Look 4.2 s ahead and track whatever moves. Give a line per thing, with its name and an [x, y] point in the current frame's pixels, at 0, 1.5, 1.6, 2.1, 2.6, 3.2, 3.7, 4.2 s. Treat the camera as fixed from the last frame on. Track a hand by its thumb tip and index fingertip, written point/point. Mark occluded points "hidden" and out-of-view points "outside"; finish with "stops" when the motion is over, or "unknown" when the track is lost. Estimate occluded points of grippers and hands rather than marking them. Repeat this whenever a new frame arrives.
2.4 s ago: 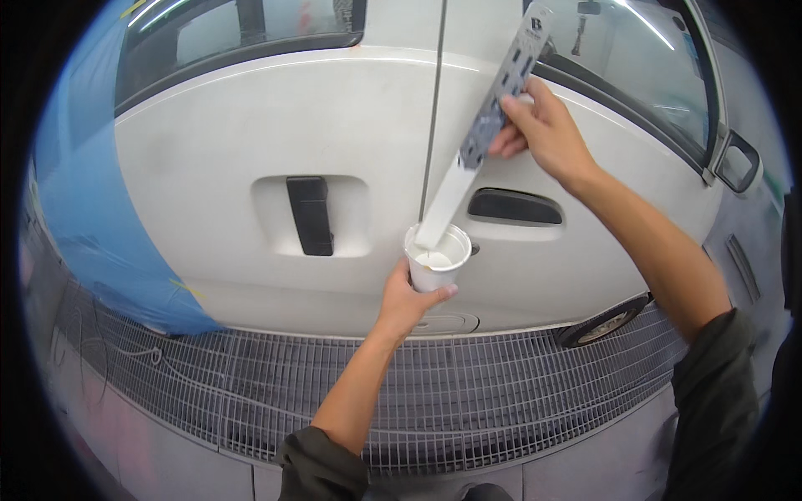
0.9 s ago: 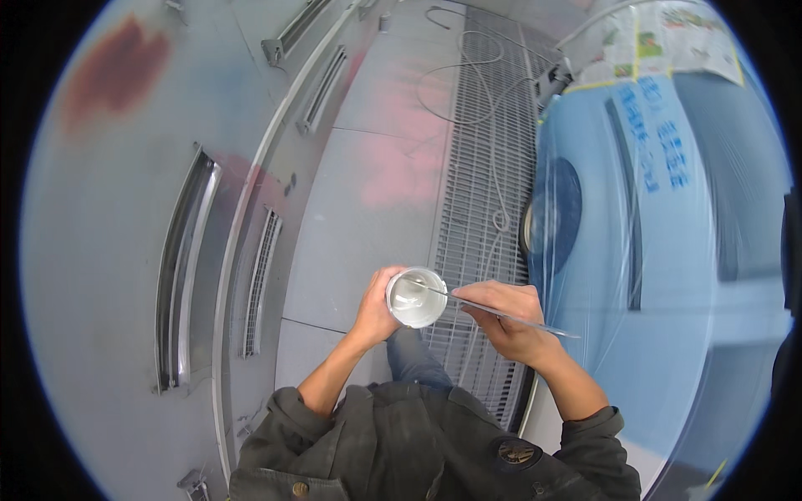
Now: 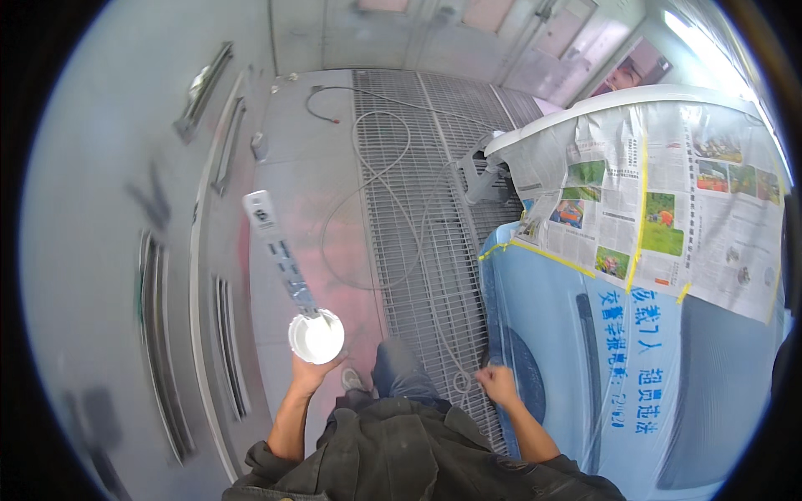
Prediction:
white plastic paint cup: [316, 337] hidden hidden [498, 38] [558, 52] [613, 101] [653, 145] [679, 201]
metal paint stirring stick: [283, 259] outside outside [496, 18] [565, 40] [620, 94] [664, 146] [688, 208]
left hand: [341, 354]/[324, 327] [428, 37]/[426, 35] [434, 37]/[433, 35] [502, 43]/[502, 41] [558, 56]/[561, 55] [613, 105]/[616, 104] [651, 146]/[655, 150] [677, 200]/[680, 205]
right hand: [475, 375]/[478, 377] outside outside [546, 14]/[543, 14] [594, 42]/[594, 42] [641, 88]/[640, 88] [669, 139]/[666, 137] [646, 208]/[642, 208]

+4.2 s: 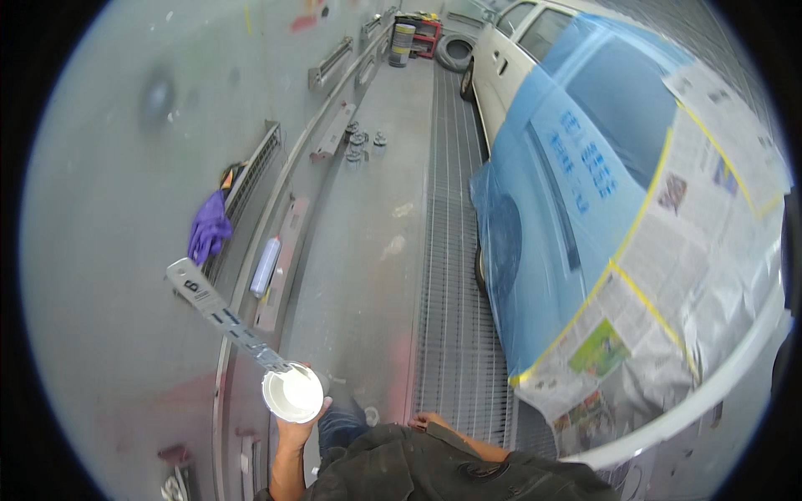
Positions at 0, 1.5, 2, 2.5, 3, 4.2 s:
white plastic paint cup: [294, 392] [395, 66] [405, 53] [432, 79] [439, 98] [391, 68]
metal paint stirring stick: [229, 322] [365, 56] [406, 64] [445, 74] [448, 96] [372, 53]
paint can with gray mixing lid: [358, 139] [358, 139] [358, 139] [358, 139] [360, 138] [396, 46]
left hand: [332, 404]/[302, 371] [407, 68]/[394, 63] [400, 53]/[390, 57] [423, 78]/[431, 89] [432, 96]/[441, 108] [392, 69]/[390, 73]
right hand: [410, 418]/[411, 420] [454, 113]/[454, 117] [407, 83]/[410, 86] [372, 116]/[375, 115] [362, 134]/[362, 138] [398, 32]/[391, 31]

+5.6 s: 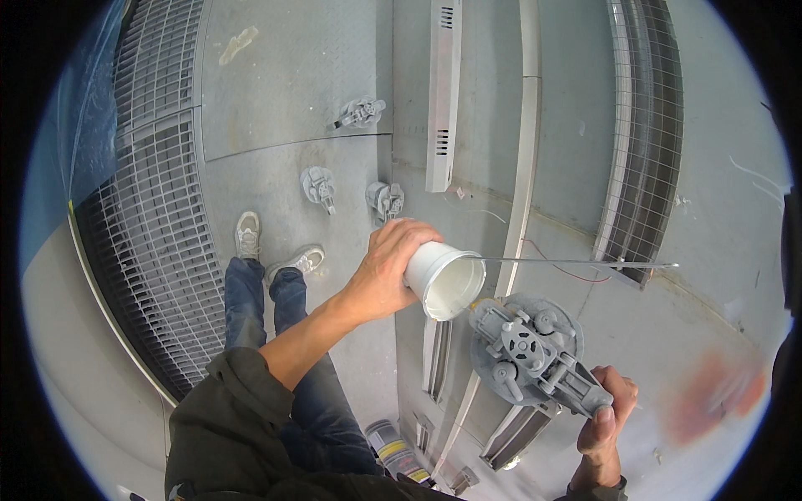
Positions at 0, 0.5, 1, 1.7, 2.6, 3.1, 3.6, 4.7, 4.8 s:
white plastic paint cup: [445, 279] [447, 277] [423, 264] [395, 247] [180, 272] [308, 485] outside outside outside
metal paint stirring stick: [570, 262] [572, 261] [542, 229] [505, 193] [98, 246] hidden hidden hidden hidden
paint can with gray mixing lid: [528, 349] [526, 347] [524, 345] [500, 324] [368, 182] [370, 234] stops
right hand: [596, 406]/[593, 399] [596, 403]/[591, 395] [585, 406]/[590, 388] [568, 372]/[549, 367] [372, 209]/[377, 207] unknown

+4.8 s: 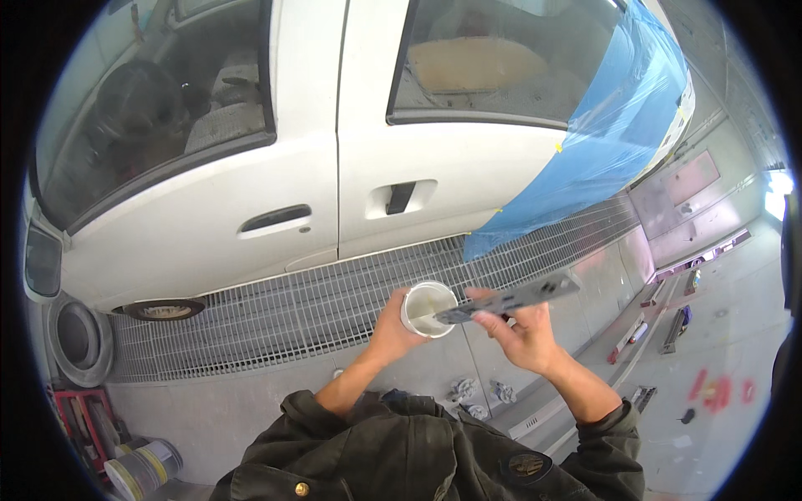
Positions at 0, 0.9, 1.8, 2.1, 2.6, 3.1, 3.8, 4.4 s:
white plastic paint cup: [429, 309] [423, 260] [414, 229] [405, 230] [406, 228] [380, 164] [363, 96] [361, 101]
metal paint stirring stick: [504, 301] [495, 237] [492, 169] [489, 176] [488, 199] [437, 58] [394, 2] outside
left hand: [436, 335]/[417, 291] [442, 282]/[411, 243] [431, 252]/[400, 210] [421, 254]/[391, 211] [421, 250]/[391, 206] [400, 188]/[370, 149] [388, 110]/[355, 85] [387, 113]/[353, 89]
right hand: [477, 318]/[471, 301] [466, 260]/[457, 249] [461, 200]/[452, 191] [446, 205]/[435, 194] [445, 218]/[437, 207] [417, 93]/[428, 101] [387, 19]/[405, 28] outside

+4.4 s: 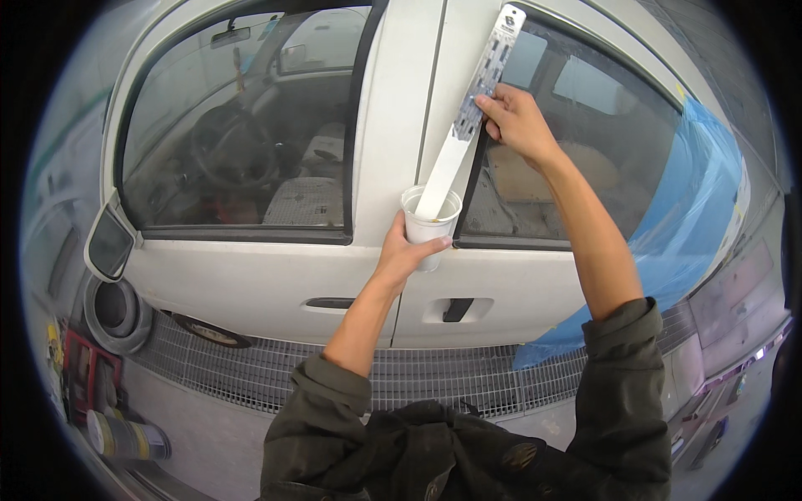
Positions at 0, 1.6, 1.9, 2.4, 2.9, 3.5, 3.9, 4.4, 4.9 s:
white plastic paint cup: [430, 223] [416, 230] [419, 227] [422, 227] [421, 227] [432, 228] [402, 228] [511, 288] [641, 363]
metal paint stirring stick: [470, 115] [432, 128] [453, 123] [456, 125] [437, 156] [451, 154] [437, 91] [596, 236] [685, 368]
left hand: [450, 241]/[425, 208] [437, 239]/[411, 212] [439, 238]/[413, 209] [446, 239]/[418, 210] [448, 242]/[422, 210] [451, 246]/[425, 215] [411, 236]/[393, 212] [535, 318]/[511, 286] [643, 379]/[646, 351]
right hand: [476, 97]/[484, 113] [434, 144]/[447, 148] [448, 138]/[463, 146] [468, 100]/[472, 115] [474, 82]/[471, 93] [480, 86]/[476, 96] [438, 86]/[440, 91] [598, 276]/[590, 275] [676, 364]/[675, 354]

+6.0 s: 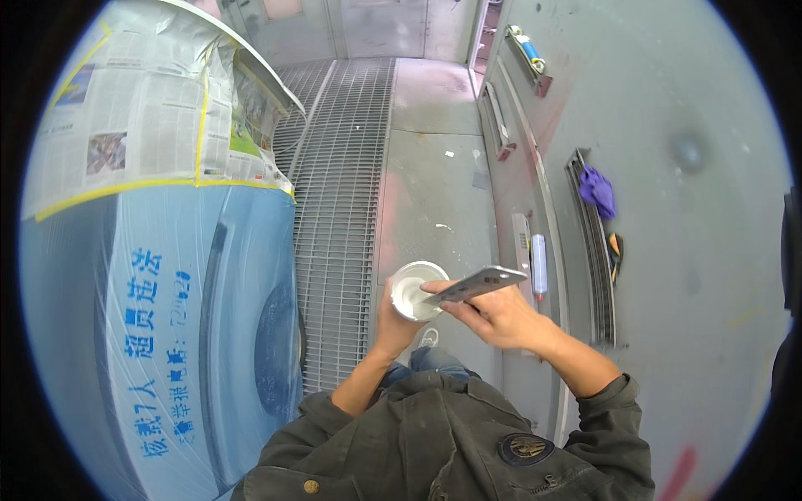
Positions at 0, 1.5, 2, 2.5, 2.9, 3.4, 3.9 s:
white plastic paint cup: [420, 291] [396, 33] [345, 18] [289, 20] [237, 34] [185, 59] [139, 96]
metal paint stirring stick: [471, 287] [403, 3] outside [287, 2] [235, 16] [175, 45] [131, 85]
left hand: [441, 312]/[417, 279] [406, 34]/[390, 33] [351, 18]/[338, 21] [295, 19]/[286, 22] [243, 30]/[233, 36] [189, 56]/[179, 63] [143, 92]/[135, 100]
right hand: [453, 302]/[435, 284] [400, 10]/[396, 9] outside/[345, 0] [288, 5]/[285, 6] [237, 19]/[234, 20] [177, 48]/[174, 50] [133, 86]/[131, 87]

